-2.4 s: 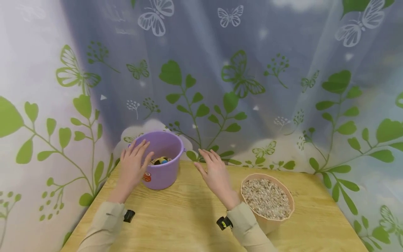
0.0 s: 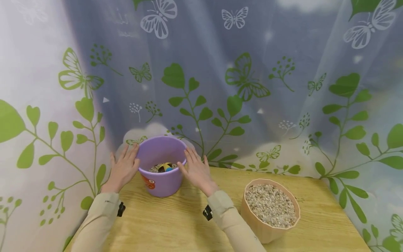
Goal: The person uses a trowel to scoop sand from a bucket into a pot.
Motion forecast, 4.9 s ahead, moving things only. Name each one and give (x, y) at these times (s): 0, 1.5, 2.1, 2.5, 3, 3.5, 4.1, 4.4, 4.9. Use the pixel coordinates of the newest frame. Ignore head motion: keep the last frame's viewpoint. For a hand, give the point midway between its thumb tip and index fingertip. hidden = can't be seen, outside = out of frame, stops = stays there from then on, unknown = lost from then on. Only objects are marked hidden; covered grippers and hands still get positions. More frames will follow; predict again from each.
purple plastic bucket: (161, 167) (166, 171) (168, 172) (170, 174) (172, 175) (174, 177) (175, 178) (177, 179) (179, 180)
yellow toy trowel with blue handle tip: (166, 167) (170, 171) (173, 173) (174, 174) (176, 176) (178, 178) (180, 179) (181, 180) (183, 181)
left hand: (141, 150) (145, 153) (147, 155) (149, 156) (150, 157) (152, 158) (154, 160) (155, 160) (157, 162)

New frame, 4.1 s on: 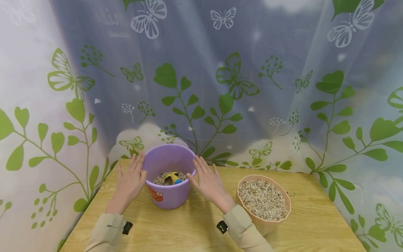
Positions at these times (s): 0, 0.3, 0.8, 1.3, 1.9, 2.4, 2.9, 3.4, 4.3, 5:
purple plastic bucket: (169, 176) (170, 177) (172, 178) (175, 179) (178, 181) (180, 183) (182, 184) (185, 185) (188, 187) (193, 188)
yellow toy trowel with blue handle tip: (174, 178) (175, 179) (177, 180) (180, 181) (183, 184) (185, 185) (187, 187) (190, 188) (194, 190) (198, 193)
left hand: (148, 160) (149, 160) (151, 161) (153, 162) (156, 163) (158, 165) (160, 166) (162, 167) (165, 169) (170, 171)

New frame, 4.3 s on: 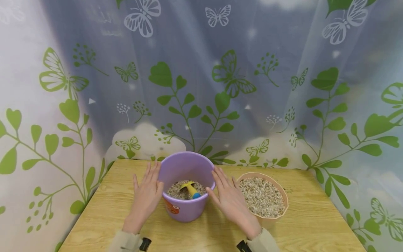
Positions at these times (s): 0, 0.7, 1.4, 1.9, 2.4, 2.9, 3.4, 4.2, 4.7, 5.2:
purple plastic bucket: (186, 186) (190, 188) (193, 190) (197, 192) (200, 194) stops
yellow toy trowel with blue handle tip: (192, 190) (196, 192) (200, 194) (203, 196) (206, 198) (206, 198) (207, 199) (207, 199) (207, 199) (210, 202)
left hand: (163, 169) (167, 170) (170, 172) (173, 173) (175, 175) (176, 175) (176, 177) (177, 176) (203, 180) (209, 201)
right hand: (210, 177) (214, 179) (218, 181) (221, 183) unknown

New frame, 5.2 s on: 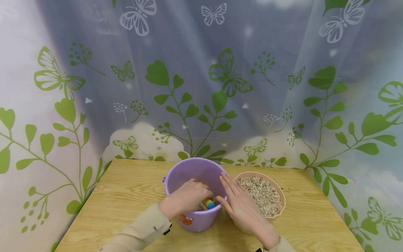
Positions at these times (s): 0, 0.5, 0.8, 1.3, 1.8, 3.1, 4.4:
yellow toy trowel with blue handle tip: (207, 202) (199, 194) (194, 190) (188, 183) (199, 184) (192, 188) (188, 189)
left hand: (206, 200) (198, 183) (189, 178) (186, 172) (189, 173) (182, 171) (189, 169)

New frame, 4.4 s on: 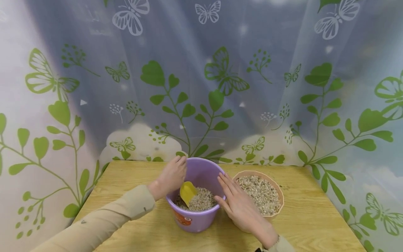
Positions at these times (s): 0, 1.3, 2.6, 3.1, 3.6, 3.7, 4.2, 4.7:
yellow toy trowel with blue handle tip: (186, 189) (195, 182) (194, 177) (207, 170) (236, 177) (238, 179) (254, 185) (242, 180)
left hand: (186, 170) (179, 172) (176, 169) (187, 163) (219, 165) (224, 167) (240, 171) (233, 160)
right hand: (217, 184) (216, 183) (255, 183) (270, 189) unknown

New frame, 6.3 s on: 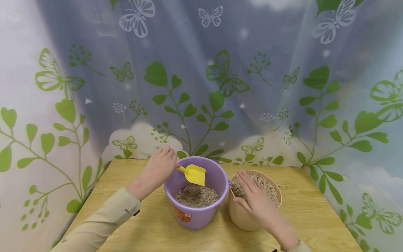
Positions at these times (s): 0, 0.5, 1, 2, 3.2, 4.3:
yellow toy trowel with blue handle tip: (190, 172) (182, 184) (187, 183) (196, 189) (191, 180) (193, 176)
left hand: (178, 160) (182, 166) (183, 167) (189, 173) (175, 169) (176, 167)
right hand: (234, 182) (221, 183) stops

